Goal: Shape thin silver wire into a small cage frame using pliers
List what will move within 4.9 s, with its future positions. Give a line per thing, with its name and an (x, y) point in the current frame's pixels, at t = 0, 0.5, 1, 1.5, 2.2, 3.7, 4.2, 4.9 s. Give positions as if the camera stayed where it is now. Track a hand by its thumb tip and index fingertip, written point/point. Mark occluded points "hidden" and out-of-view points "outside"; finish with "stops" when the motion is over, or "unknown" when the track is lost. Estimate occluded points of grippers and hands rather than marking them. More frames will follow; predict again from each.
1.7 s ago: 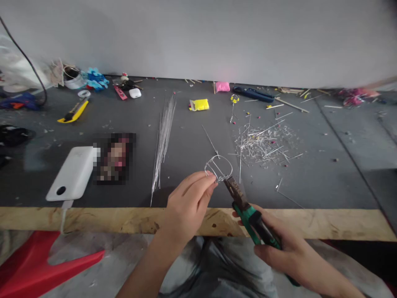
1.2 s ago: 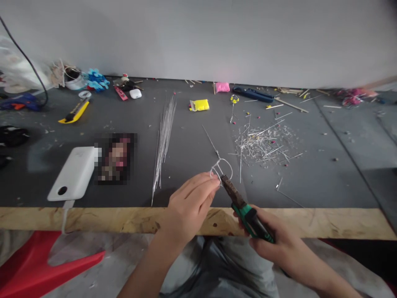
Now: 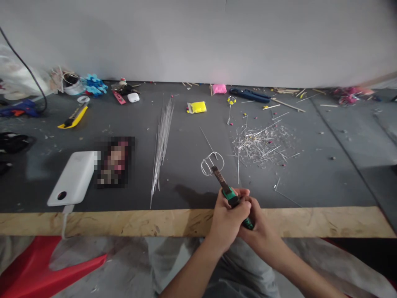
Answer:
green-handled pliers: (231, 196) (237, 197) (242, 199) (248, 195) (261, 173) stops
small wire cage frame: (213, 164) (223, 164) (218, 168) (214, 174) (200, 166) (222, 191) (222, 189) (224, 183)
left hand: (249, 203)/(244, 194) (259, 206)/(250, 193) (208, 173)/(214, 168) (214, 177)/(214, 175) (200, 171)/(199, 171) (222, 201)/(221, 202) (222, 198)/(221, 200) (224, 194)/(223, 195)
right hand: (234, 223)/(234, 201) (237, 222)/(235, 199) (247, 223)/(246, 216) (257, 216)/(261, 222) (268, 193)/(264, 188) (224, 199)/(225, 203) (224, 197)/(225, 201) (225, 192)/(228, 197)

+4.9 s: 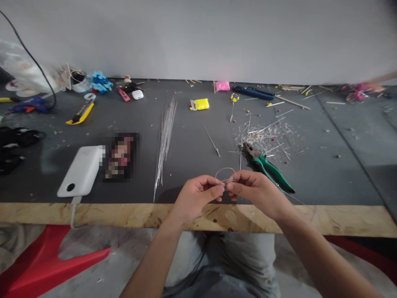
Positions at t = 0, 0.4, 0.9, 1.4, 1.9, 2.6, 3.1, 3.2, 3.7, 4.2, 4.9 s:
small wire cage frame: (225, 177) (224, 176) (201, 168) stops
long silver wire strands: hidden hidden hidden hidden hidden (151, 143) (148, 151) stops
left hand: (225, 188)/(224, 189) (224, 185)/(223, 187) (199, 169)/(195, 169) (156, 167)/(156, 160) (153, 172)/(155, 169) (155, 172)/(155, 173) (239, 186)/(242, 173) (245, 182)/(247, 169) (243, 185)/(243, 171) (241, 179)/(241, 165) (230, 190)/(234, 177)
right hand: (226, 185)/(230, 190) (225, 184)/(227, 188) (271, 173)/(273, 170) (276, 187)/(279, 183) (272, 185)/(277, 178) (265, 182)/(272, 174) (266, 181)/(268, 177) stops

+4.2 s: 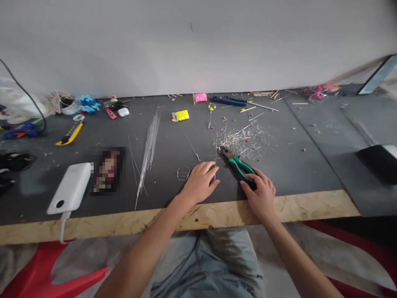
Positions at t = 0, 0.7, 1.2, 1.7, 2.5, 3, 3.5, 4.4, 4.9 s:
green-handled pliers: (238, 166) (238, 166) (238, 166) (238, 166) (235, 166) (236, 197) (187, 226) (190, 223) (186, 220)
straight silver wire piece: (216, 161) (212, 162) (205, 179) (205, 179) (182, 186) (159, 184) (174, 188) (172, 192) (171, 189)
left hand: (218, 181)/(219, 169) (208, 192)/(213, 180) (198, 210)/(206, 197) (195, 217)/(203, 202) (154, 183)/(163, 186) (124, 188)/(135, 193) (139, 192)/(151, 196) (135, 197)/(146, 201) (134, 198)/(145, 202)
right hand: (243, 181)/(245, 177) (243, 181)/(246, 178) (243, 182)/(247, 178) (243, 182)/(247, 179) (238, 177)/(242, 172) (240, 213)/(232, 203) (196, 274)/(202, 265) (199, 270)/(203, 260) (193, 269)/(199, 259)

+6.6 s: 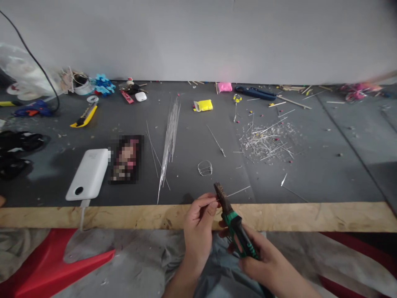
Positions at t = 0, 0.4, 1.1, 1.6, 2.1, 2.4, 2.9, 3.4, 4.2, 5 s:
green-handled pliers: (234, 222) (233, 221) (235, 218) (235, 217) (236, 215) (235, 211) (239, 210) (272, 190) (283, 181) (283, 181)
straight silver wire piece: (225, 197) (224, 197) (228, 196) (229, 195) (229, 193) (227, 193) (229, 192) (206, 185) (234, 225) (236, 215)
left hand: (213, 203)/(216, 202) (213, 202)/(214, 202) (216, 199)/(217, 199) (220, 199)/(221, 200) (217, 198)/(218, 198) (218, 197)/(218, 198) (220, 196)/(218, 197) (195, 190)/(194, 190) (229, 226)/(227, 224) (223, 222)/(222, 223)
right hand: (243, 265)/(226, 238) (236, 255)/(223, 235) (236, 248)/(227, 233) (238, 246)/(233, 238) (236, 244)/(230, 234) (238, 240)/(236, 235) (241, 237)/(229, 221) (268, 211)/(260, 199) (261, 224)/(250, 214) (244, 203)/(240, 209)

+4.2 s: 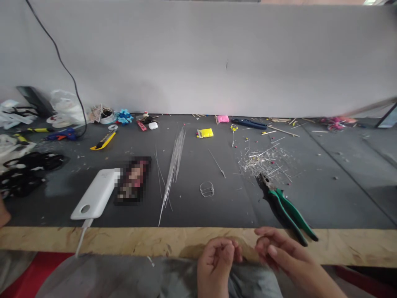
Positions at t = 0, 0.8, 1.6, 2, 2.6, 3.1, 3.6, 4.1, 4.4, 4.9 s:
small wire cage frame: (207, 190) (207, 190) (207, 190) (207, 190) (205, 191) (207, 189) (227, 167) (235, 134) (236, 130) (232, 126)
straight silver wire piece: (239, 246) (239, 233) (198, 197) (183, 195) (181, 191) (190, 186) (222, 163) (237, 130) (245, 124) (231, 119)
left hand: (233, 245)/(232, 247) (227, 239)/(226, 242) (210, 201)/(212, 206) (194, 198)/(194, 199) (193, 197)/(192, 197) (199, 195)/(196, 192) (222, 164)/(225, 165) (234, 134)/(233, 128) (235, 128)/(236, 125) (236, 130)/(233, 122)
right hand: (267, 246)/(256, 237) (247, 220)/(243, 228) (241, 179)/(239, 179) (234, 170)/(235, 164) (204, 191)/(204, 184) (210, 186)/(207, 184) (229, 160)/(226, 160) (242, 129)/(240, 128) (243, 125)/(241, 123) (244, 121)/(242, 120)

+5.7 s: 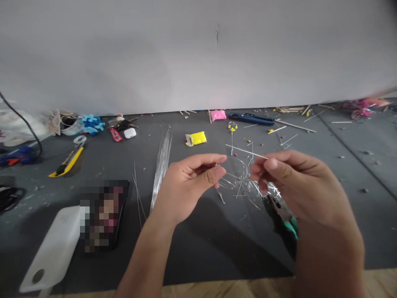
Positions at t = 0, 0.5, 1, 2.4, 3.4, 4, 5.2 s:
small wire cage frame: (233, 172) (236, 167) (235, 164) (233, 165) (230, 163) (230, 166) (229, 163)
straight silver wire piece: (247, 151) (228, 160) (236, 160) (233, 159) (230, 156) (230, 158) (221, 162)
left hand: (225, 169)/(226, 159) (230, 168)/(232, 157) (223, 157)/(229, 150) (220, 155)/(229, 151) (219, 151)/(228, 151) (220, 153)/(228, 152) (224, 161)/(229, 155)
right hand: (265, 163)/(261, 163) (245, 170)/(243, 180) (249, 163)/(245, 166) (244, 160)/(243, 164) (239, 160)/(239, 165) (245, 158)/(244, 164) (236, 164)/(232, 161)

